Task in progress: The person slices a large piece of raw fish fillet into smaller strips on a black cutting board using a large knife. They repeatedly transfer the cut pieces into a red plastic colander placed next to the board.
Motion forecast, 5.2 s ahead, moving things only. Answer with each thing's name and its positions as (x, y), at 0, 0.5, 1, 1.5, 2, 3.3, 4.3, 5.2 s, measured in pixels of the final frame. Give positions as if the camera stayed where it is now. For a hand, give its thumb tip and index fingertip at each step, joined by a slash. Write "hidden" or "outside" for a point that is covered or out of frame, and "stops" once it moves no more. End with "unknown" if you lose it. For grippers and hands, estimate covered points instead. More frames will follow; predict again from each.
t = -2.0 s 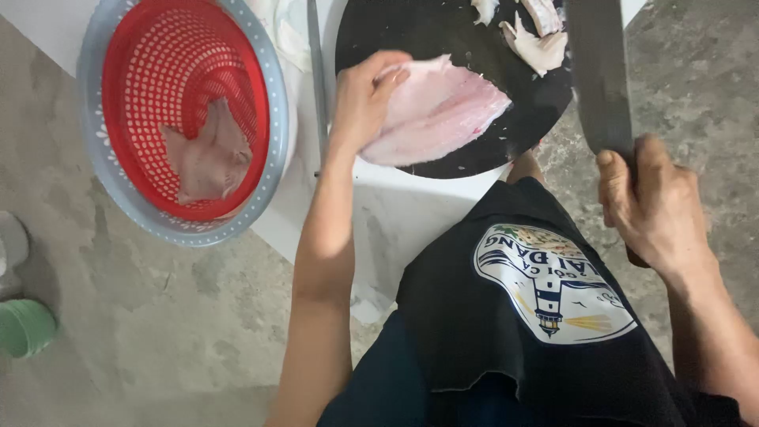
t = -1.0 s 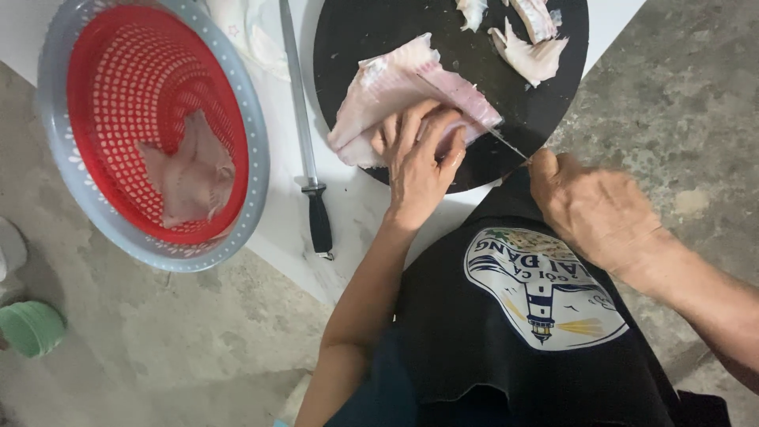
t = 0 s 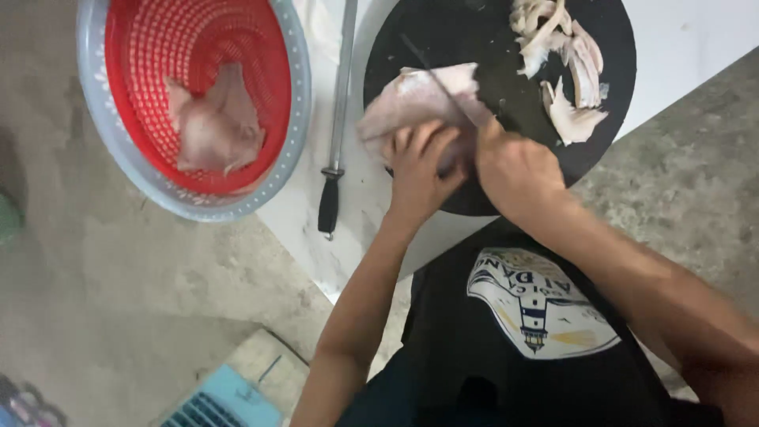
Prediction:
large steel cleaver: (445, 93) (453, 101) (468, 86) (473, 98) (493, 101) (527, 100) (552, 126) (519, 82)
large pink fish fillet: (421, 109) (422, 108) (430, 101) (422, 97) (426, 99) (453, 109) (450, 101) (436, 129)
pink fish strip with wide end: hidden hidden hidden (468, 70) (484, 90) (514, 87) (511, 86) (513, 43)
left hand: (462, 166)/(455, 130) (459, 162)/(451, 132) (471, 151)/(465, 123) (470, 151)/(466, 128) (455, 154)/(456, 128) (494, 169)/(485, 137) (481, 150)/(474, 120) (360, 186)/(334, 165)
right hand: (494, 149)/(497, 138) (503, 165)/(504, 149) (515, 147)/(521, 134) (527, 155)/(534, 149) (547, 157)/(561, 151) (568, 156)/(583, 166) (588, 211)/(608, 217) (555, 132)/(578, 134)

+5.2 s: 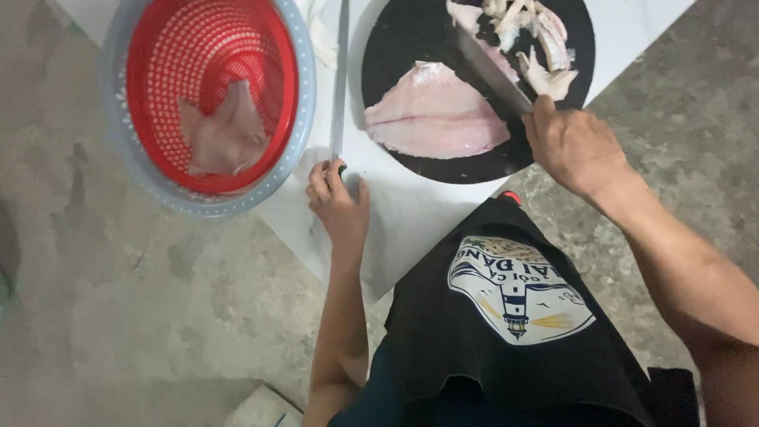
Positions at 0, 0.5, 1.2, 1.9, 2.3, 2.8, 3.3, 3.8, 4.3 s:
large steel cleaver: (495, 75) (483, 75) (449, 139) (531, 68) (519, 98) (454, 98) (600, 52) (723, 93) (720, 151)
honing steel with black handle: (339, 109) (341, 152) (461, 176) (445, 180) (368, 138) (433, 167) (325, 139) (365, 105) (365, 105)
pink fish strip with wide end: (486, 45) (483, 50) (479, 56) (479, 56) (479, 56) (479, 56) (479, 56) (479, 56) (509, 62)
left hand: (363, 182)/(339, 162) (363, 217)/(354, 221) (419, 221)/(399, 207) (404, 251)/(395, 236) (368, 215)/(356, 214) (392, 242)/(383, 231) (339, 202)/(326, 212) (390, 155)/(385, 136) (488, 62)/(502, 45)
right hand: (530, 113)/(551, 115) (516, 135)/(527, 135) (489, 186)/(493, 191) (549, 134)/(552, 129) (546, 160)/(547, 154) (486, 157)/(501, 162) (604, 131)/(619, 148) (697, 154)/(693, 175) (697, 196)/(686, 212)

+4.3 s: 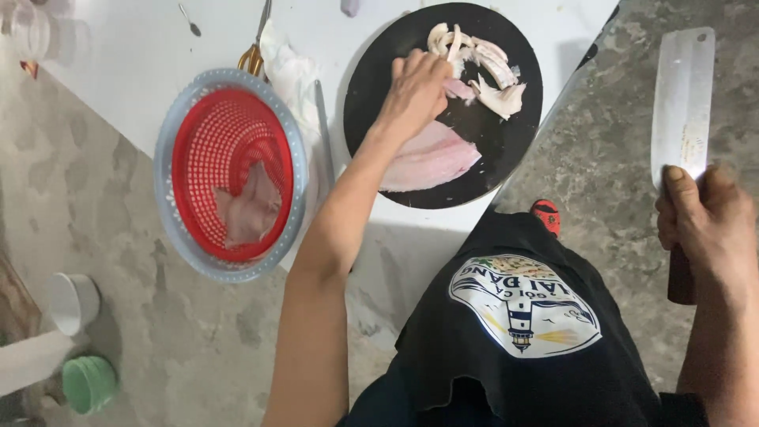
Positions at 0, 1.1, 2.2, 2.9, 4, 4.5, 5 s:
large steel cleaver: (683, 116) (618, 116) (609, 125) (603, 143) (473, 146) (462, 146) (435, 138)
large pink fish fillet: (429, 159) (429, 159) (429, 159) (429, 159) (413, 140) (420, 143) (418, 152)
pale angular fish scrap: (499, 98) (499, 98) (499, 98) (486, 107) hidden hidden hidden
pink fish strip with wide end: (455, 87) (420, 79) hidden hidden hidden hidden hidden
left hand: (440, 90)/(447, 74) (405, 67)/(422, 72) unknown
right hand: (672, 167)/(672, 186) (619, 169)/(632, 197) (610, 181)/(625, 199) (606, 195)/(625, 214) (530, 187)/(533, 175) (526, 188)/(527, 178) (493, 173)/(498, 172)

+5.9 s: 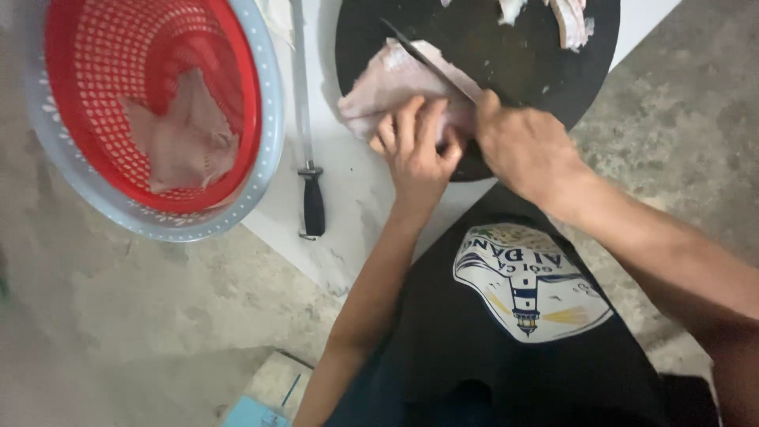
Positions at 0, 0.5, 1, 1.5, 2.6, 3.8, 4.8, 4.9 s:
large steel cleaver: (436, 70) (513, 50) (481, 111) (444, 96) (496, 125) (482, 130) (410, 67) (433, 81)
large pink fish fillet: (406, 89) (396, 93) (415, 91) (406, 84) (400, 94) (427, 107) (399, 93) (405, 93)
pink fish strip: (448, 69) (491, 28) (530, 49) stops
pink fish strip: hidden hidden hidden hidden (455, 82) (496, 56) stops
right hand: (498, 131)/(499, 118) (559, 124)/(574, 125) (548, 171)/(558, 169) (509, 145)/(514, 144) (567, 197)/(577, 204) (548, 185)/(557, 185) (478, 130)/(482, 112) (494, 141)/(494, 118)

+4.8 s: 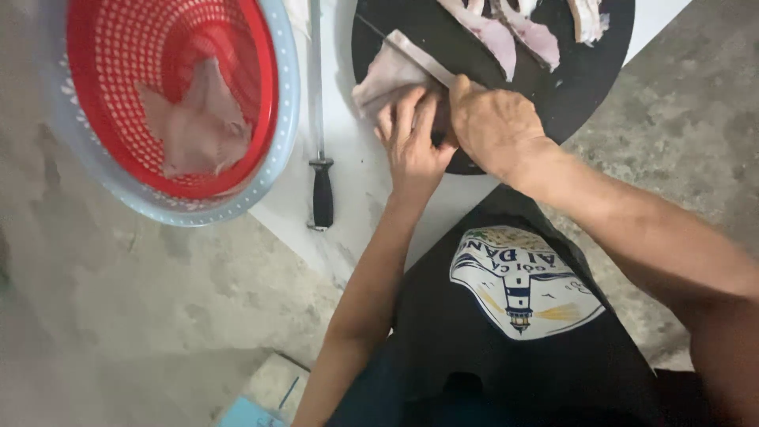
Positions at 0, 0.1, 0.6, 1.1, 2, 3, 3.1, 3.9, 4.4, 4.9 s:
large steel cleaver: (409, 56) (432, 70) (475, 104) (479, 84) (394, 60) (445, 39) (451, 44) (422, 65) (445, 81) (446, 80)
large pink fish fillet: (397, 77) (403, 77) (412, 85) (419, 89) (394, 73) (389, 53) (389, 58) (416, 89) (436, 102) (415, 86)
pink fish strip: hidden (444, 69) (467, 92) (485, 70) (464, 66) stops
pink fish strip: hidden hidden hidden hidden hidden hidden hidden (432, 60) (458, 80) (444, 70)
left hand: (450, 132)/(440, 93) (448, 130)/(438, 94) (459, 122)/(442, 95) (451, 126)/(439, 103) (441, 127)/(425, 93) (448, 121)/(425, 107) (441, 116)/(420, 101) (436, 110)/(421, 81) (436, 111)/(423, 91) (438, 116)/(428, 93)
right hand: (475, 118)/(479, 101) (491, 130)/(490, 107) (537, 169)/(539, 161) (549, 140)/(564, 144) (460, 117)/(464, 109) (452, 80)/(456, 70) (455, 89)/(462, 79) (471, 114)/(472, 107) (509, 146)/(509, 116) (501, 131)/(506, 124)

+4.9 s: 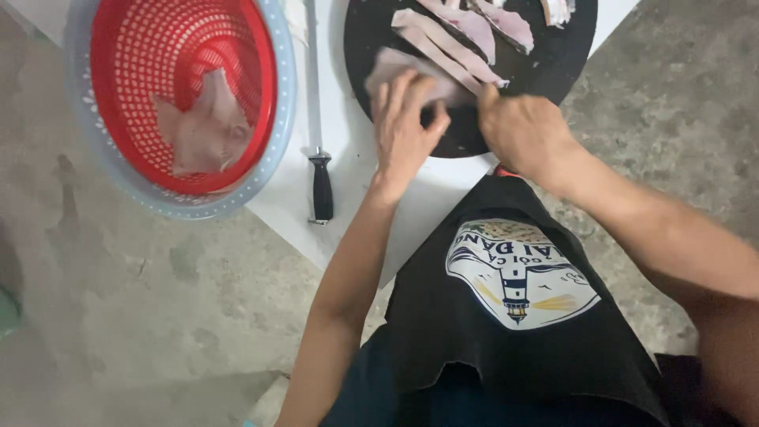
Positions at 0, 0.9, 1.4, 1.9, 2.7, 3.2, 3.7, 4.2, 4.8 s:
large steel cleaver: (445, 71) (466, 77) (422, 68) (440, 65) (393, 64) (387, 61) (391, 55) (404, 69) (450, 74)
large pink fish fillet: (415, 76) (402, 76) (405, 81) (406, 85) (387, 70) (383, 69) (385, 67) (389, 81) (392, 86)
pink fish strip: (441, 59) (437, 50) (428, 45) (440, 44) (437, 38) stops
pink fish strip: hidden hidden hidden hidden hidden hidden hidden (411, 65) (440, 62)
left hand: (438, 105)/(427, 82) (412, 110)/(410, 90) (418, 116)/(415, 94) (419, 110)/(414, 95) (425, 117)/(419, 86) (423, 118)/(414, 86) (424, 110)/(415, 85) (417, 107)/(410, 85) (402, 116)/(392, 98)
right hand: (498, 117)/(503, 110) (517, 110)/(530, 120) (495, 95)/(485, 70) (499, 100)/(503, 92) (458, 114)/(460, 102) (449, 115)/(452, 110) (443, 105)/(447, 99) (464, 123)/(466, 106) (515, 129)/(522, 130)

